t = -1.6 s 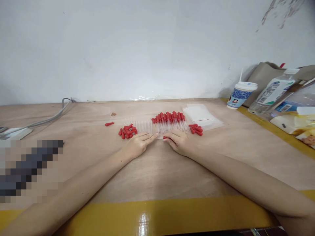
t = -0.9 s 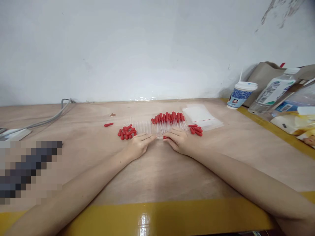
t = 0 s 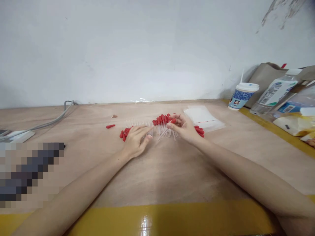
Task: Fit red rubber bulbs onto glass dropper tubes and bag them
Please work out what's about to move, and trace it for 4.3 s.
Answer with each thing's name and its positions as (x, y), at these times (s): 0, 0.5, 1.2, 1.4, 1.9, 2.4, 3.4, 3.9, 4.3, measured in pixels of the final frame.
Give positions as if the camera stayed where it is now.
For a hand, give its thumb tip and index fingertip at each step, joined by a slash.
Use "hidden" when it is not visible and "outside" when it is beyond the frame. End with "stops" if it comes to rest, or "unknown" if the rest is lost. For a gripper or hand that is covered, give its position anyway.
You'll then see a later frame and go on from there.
red rubber bulb: (173, 122) (168, 112) hidden hidden hidden hidden hidden hidden hidden
clear glass dropper tube: (163, 133) (166, 124) hidden hidden hidden hidden hidden hidden hidden
red rubber bulb: (111, 126) (111, 126) (136, 125) (141, 129) (144, 132) (146, 134) (155, 139) stops
clear glass dropper tube: hidden hidden (152, 131) (152, 133) (154, 142) (163, 145) (164, 138) stops
left hand: (150, 135)/(153, 128) (114, 127)/(115, 126) (134, 127)/(137, 123) (139, 131)/(142, 129) (142, 133)/(146, 131) (146, 136)/(148, 134) (156, 141)/(158, 138) (159, 143)/(161, 142) (158, 143)/(159, 140)
right hand: (167, 124)/(169, 118) (163, 112)/(166, 111) (151, 136)/(153, 134) (151, 141)/(154, 138) (155, 153)/(154, 148) (163, 145)/(168, 147) (168, 140)/(165, 137) (167, 141)/(166, 144) (168, 142)/(166, 141)

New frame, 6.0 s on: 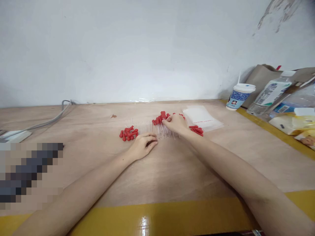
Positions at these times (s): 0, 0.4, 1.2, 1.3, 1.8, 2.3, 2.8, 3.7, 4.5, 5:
red rubber bulb: hidden hidden (196, 126) (196, 126) (191, 117) (169, 135) (169, 139) stops
clear glass dropper tube: hidden hidden hidden hidden (153, 127) (159, 137) (159, 139) (160, 141) stops
left hand: (157, 142)/(158, 142) (156, 142)/(158, 143) (153, 126)/(149, 126) (153, 126)/(149, 126) (150, 128)/(149, 130) (152, 139)/(158, 137) (153, 141)/(160, 138) (153, 142)/(160, 140) (157, 144)/(160, 142) (158, 143)/(160, 142)
right hand: (165, 121)/(167, 126) (163, 120)/(167, 126) (194, 126)/(196, 126) (194, 127)/(195, 127) (188, 117)/(187, 115) (171, 137)/(166, 137) (167, 141)/(164, 140) (167, 143)/(164, 142) (167, 144)/(165, 143) (165, 143)/(164, 143)

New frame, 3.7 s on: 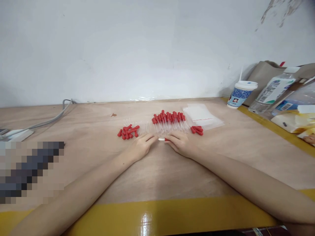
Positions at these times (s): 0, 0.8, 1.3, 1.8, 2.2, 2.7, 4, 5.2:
red rubber bulb: (168, 140) (169, 140) (168, 139) (169, 127) (163, 107) hidden hidden hidden
clear glass dropper tube: (159, 140) (159, 141) (158, 140) (159, 134) (164, 120) hidden hidden hidden
red rubber bulb: hidden hidden hidden hidden hidden hidden (178, 123) (168, 139)
left hand: (153, 141)/(159, 139) (156, 143)/(159, 140) (157, 142)/(160, 140) (157, 140)/(159, 135) (150, 138)/(147, 140) (149, 137)/(147, 137) (149, 138)/(154, 134) (152, 141)/(160, 139)
right hand: (167, 141)/(164, 141) (166, 143)/(165, 142) (164, 142)/(164, 141) (164, 129)/(164, 123) (162, 106)/(159, 105) (182, 113)/(182, 114) (181, 124)/(175, 122) (168, 141)/(164, 140)

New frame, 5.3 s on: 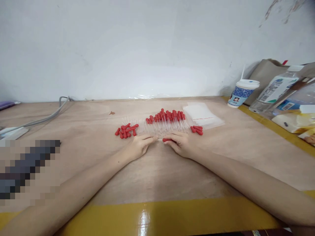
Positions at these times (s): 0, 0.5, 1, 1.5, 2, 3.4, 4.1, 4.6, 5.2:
red rubber bulb: (167, 140) (168, 138) (167, 140) (172, 120) (155, 110) hidden hidden hidden hidden
clear glass dropper tube: (157, 140) (158, 139) (157, 141) (156, 127) (155, 122) hidden hidden hidden hidden
red rubber bulb: hidden hidden hidden hidden hidden (195, 118) (170, 134) (170, 136) (169, 141)
clear glass dropper tube: hidden hidden hidden hidden hidden (149, 127) (156, 135) (159, 136) (160, 140)
left hand: (151, 141)/(159, 139) (155, 141)/(157, 138) (155, 143)/(159, 140) (153, 138)/(149, 130) (151, 140)/(148, 142) (146, 129)/(146, 130) (148, 138)/(154, 134) (148, 140)/(159, 135) (147, 141)/(160, 138)
right hand: (167, 141)/(162, 140) (168, 139)/(166, 138) (165, 142)/(162, 141) (171, 118)/(172, 114) (150, 107)/(154, 110) (195, 120)/(194, 121) (170, 136)/(165, 135) (169, 138)/(165, 137) (169, 143)/(166, 143)

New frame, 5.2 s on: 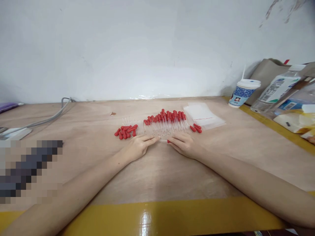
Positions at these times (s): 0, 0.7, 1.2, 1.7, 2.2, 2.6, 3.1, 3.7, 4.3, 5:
red rubber bulb: (170, 141) (172, 137) (170, 139) (177, 110) (160, 108) hidden hidden hidden hidden hidden
clear glass dropper tube: (161, 140) (160, 139) (159, 140) (172, 123) hidden hidden hidden hidden hidden hidden
red rubber bulb: hidden hidden hidden hidden hidden hidden (196, 125) (185, 125) (172, 136) (171, 137)
clear glass dropper tube: hidden hidden hidden hidden hidden hidden hidden (155, 134) (159, 139) (160, 137)
left hand: (148, 141)/(161, 138) (154, 142)/(158, 138) (156, 143)/(160, 140) (153, 138)/(153, 131) (151, 137)/(149, 134) (146, 133)/(143, 128) (144, 126)/(140, 124) (146, 135)/(146, 139) (157, 138)/(156, 140) (157, 138)/(162, 137)
right hand: (170, 143)/(167, 144) (170, 139)/(167, 139) (167, 141)/(165, 140) (174, 113)/(178, 110) (157, 113)/(159, 109) (190, 122)/(191, 121) (195, 127)/(198, 130) (185, 129)/(182, 124) (171, 138)/(169, 137) (170, 139)/(166, 137)

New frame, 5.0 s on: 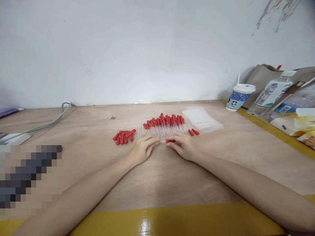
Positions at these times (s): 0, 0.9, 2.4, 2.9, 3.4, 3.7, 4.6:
red rubber bulb: (170, 141) (169, 142) (174, 125) (158, 113) hidden hidden hidden
clear glass dropper tube: (159, 142) (160, 142) (161, 134) (160, 127) hidden hidden hidden
red rubber bulb: (195, 132) (195, 132) (195, 132) (195, 132) (195, 131) (195, 131) (170, 135)
left hand: (156, 142)/(162, 141) (157, 144)/(162, 142) (153, 140)/(155, 132) (143, 135)/(136, 132) (136, 130)/(135, 129) (143, 128)/(140, 129) (147, 140)/(153, 136)
right hand: (169, 143)/(165, 142) (168, 143)/(166, 143) (170, 129)/(170, 123) (154, 114)/(157, 114) (183, 121)/(184, 122) (195, 129)/(198, 132) (171, 137)/(166, 136)

